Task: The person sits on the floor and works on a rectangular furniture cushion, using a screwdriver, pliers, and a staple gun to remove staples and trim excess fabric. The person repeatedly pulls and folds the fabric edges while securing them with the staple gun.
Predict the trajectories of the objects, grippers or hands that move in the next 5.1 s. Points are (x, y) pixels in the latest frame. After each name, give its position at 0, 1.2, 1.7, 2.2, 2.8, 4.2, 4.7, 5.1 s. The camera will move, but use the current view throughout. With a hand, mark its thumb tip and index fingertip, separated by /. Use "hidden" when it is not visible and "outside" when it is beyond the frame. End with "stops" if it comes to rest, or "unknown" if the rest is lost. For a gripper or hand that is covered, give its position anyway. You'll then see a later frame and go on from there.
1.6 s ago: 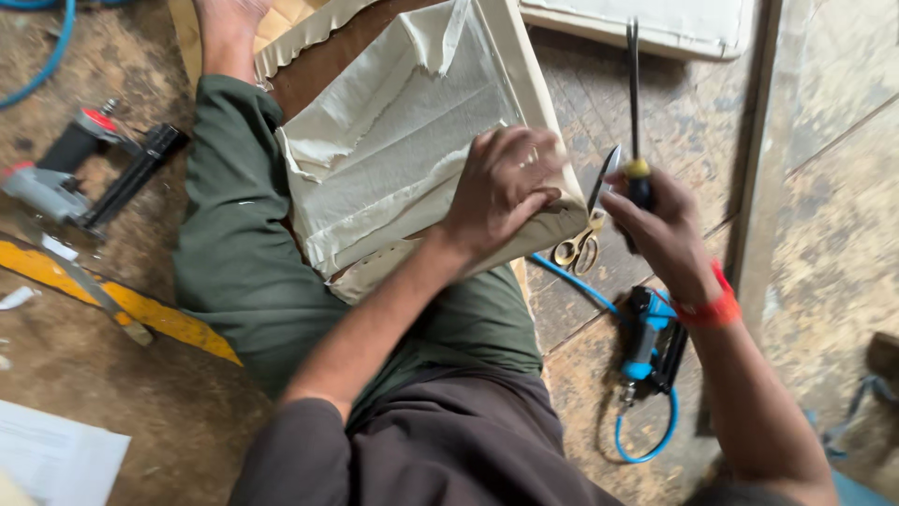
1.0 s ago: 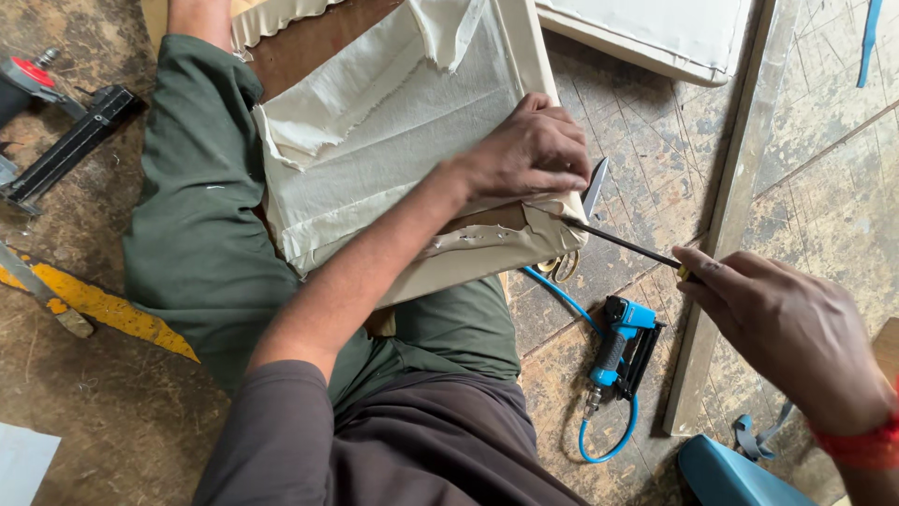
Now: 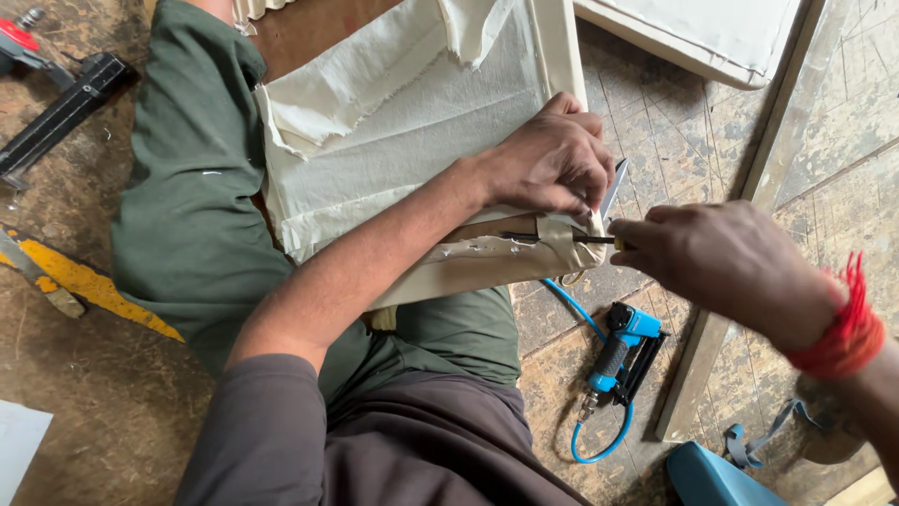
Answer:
cream upholstered cushion with wooden back and loose fabric: (421, 119) (433, 125) (432, 141) (470, 180) (483, 205) (334, 245) stops
black and yellow screwdriver: (597, 240) (537, 329) (534, 347) stops
left hand: (582, 226)/(577, 218) (518, 297)/(533, 285) (518, 302)/(531, 269) (536, 285)/(545, 251) (539, 276)/(549, 252) (69, 340)/outside (248, 305)/(238, 268) (235, 305)/(218, 267)
right hand: (630, 260)/(622, 241) (528, 346)/(543, 330) (575, 326)/(583, 320) (560, 308)/(587, 288) (540, 281)/(568, 263) (437, 364)/(457, 324) (421, 269)/(432, 241) (495, 374)/(517, 343)

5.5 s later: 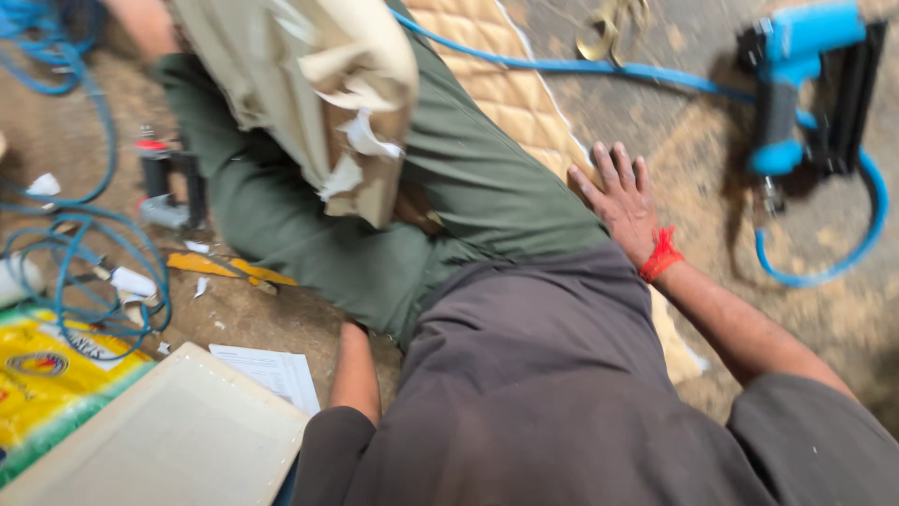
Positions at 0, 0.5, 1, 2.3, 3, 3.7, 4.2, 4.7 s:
cream upholstered cushion with wooden back and loose fabric: (302, 84) (302, 84) outside outside outside outside outside outside
left hand: (359, 257)/(335, 233) (340, 222)/(308, 199) (317, 234)/(281, 218) (315, 214)/(292, 199) (409, 140)/(381, 88) (537, 56)/(532, 29) outside outside
right hand: (585, 201)/(570, 163) (502, 134)/(467, 93) (436, 45)/outside (562, 84)/(553, 76) (545, 152)/(524, 143) (527, 4)/outside outside outside

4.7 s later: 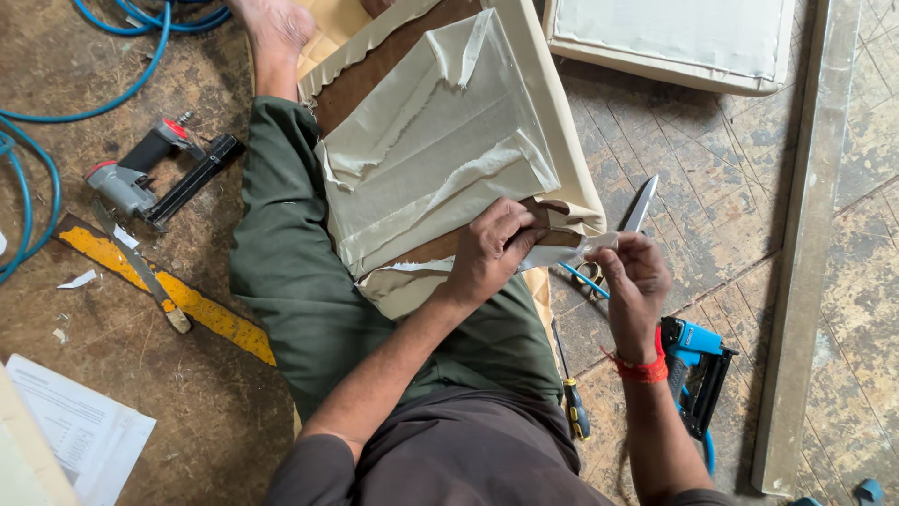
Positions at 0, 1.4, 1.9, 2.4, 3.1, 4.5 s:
cream upholstered cushion with wooden back and loose fabric: (442, 148) (454, 160) (454, 160) (454, 160) (454, 160) (483, 175)
black metal pincers: hidden outside hidden hidden hidden (691, 189)
left hand: (542, 232)/(536, 222) (464, 199)/(469, 195) (287, 231)/(263, 216) (295, 263)/(259, 248) (301, 262)/(268, 246) (587, 287)/(592, 264)
right hand: (604, 256)/(608, 247) (477, 332)/(503, 285) (604, 159)/(602, 151) (514, 30)/(517, 6) (587, 91)/(596, 88) (867, 78)/(768, 104)

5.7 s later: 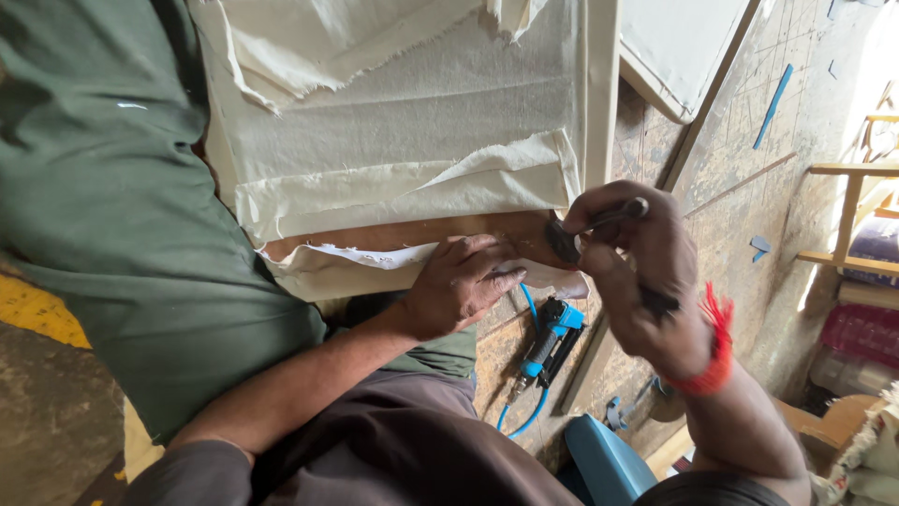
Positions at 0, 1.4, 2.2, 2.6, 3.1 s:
cream upholstered cushion with wooden back and loose fabric: (407, 105) (412, 104) (409, 107) (399, 103) (421, 93)
black metal pincers: (604, 246) (627, 258) (585, 276) (579, 181) (671, 254)
left hand: (496, 292)/(524, 269) (494, 292)/(520, 272) (493, 295)/(517, 272) (489, 291)/(513, 270) (505, 258)/(513, 235)
right hand: (601, 245)/(612, 197) (626, 284)/(665, 175) (559, 289)/(591, 208) (618, 97)/(578, 135) (825, 230)/(750, 239)

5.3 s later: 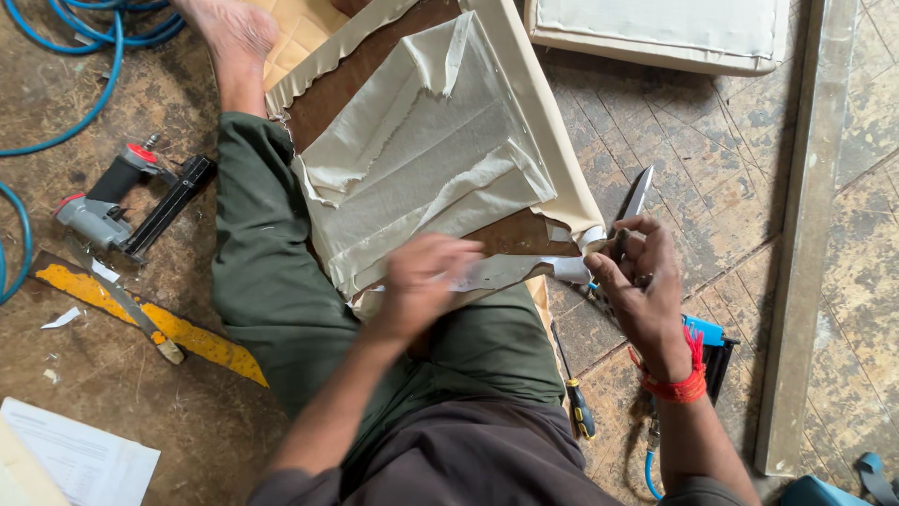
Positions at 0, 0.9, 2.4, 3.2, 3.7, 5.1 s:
cream upholstered cushion with wooden back and loose fabric: (428, 148) (431, 150) (436, 154) (416, 174) (412, 181) (413, 171)
black metal pincers: (615, 260) (615, 277) (703, 298) (651, 259) (649, 246) (581, 170)
left hand: (457, 257)/(457, 245) (464, 228)/(475, 229) (583, 236)/(560, 236) (587, 229)/(588, 219) (579, 239)/(592, 224) (513, 206)/(491, 168)
right hand: (598, 257)/(622, 229) (593, 254)/(605, 230) (853, 328)/(789, 282) (773, 283)/(721, 226) (653, 258)/(695, 169) (554, 85)/(558, 113)

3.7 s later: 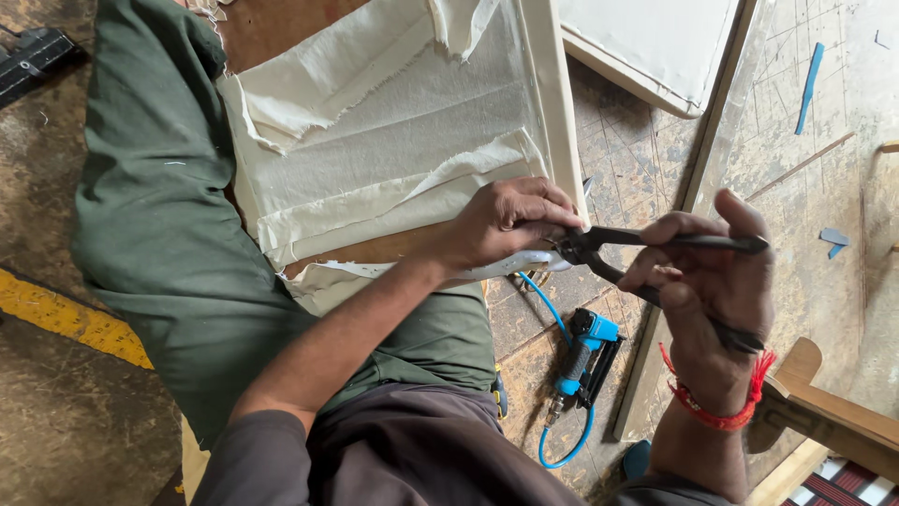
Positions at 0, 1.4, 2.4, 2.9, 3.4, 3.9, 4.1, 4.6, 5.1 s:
cream upholstered cushion with wooden back and loose fabric: (393, 126) (397, 115) (405, 125) (394, 133) (383, 136) (391, 120) (391, 121) (430, 151) (437, 153)
black metal pincers: (643, 263) (572, 166) (714, 289) (633, 249) (620, 254) (538, 146) (566, 144) (540, 284) (528, 351)
left hand: (557, 236)/(577, 225) (499, 186)/(487, 137) (552, 265)/(556, 241) (539, 233)/(560, 188) (549, 233)/(561, 175) (487, 210)/(487, 173) (455, 191)/(478, 182) (547, 250)/(563, 230) (539, 251)/(558, 238)
right hand: (664, 280)/(720, 203) (581, 68)/(571, 100) (895, 359)/(856, 269) (721, 301)/(742, 174) (650, 269)/(693, 202) (537, 12)/(515, 30) (670, 104)/(636, 59) (544, 323)/(540, 314) (497, 380)/(517, 354)

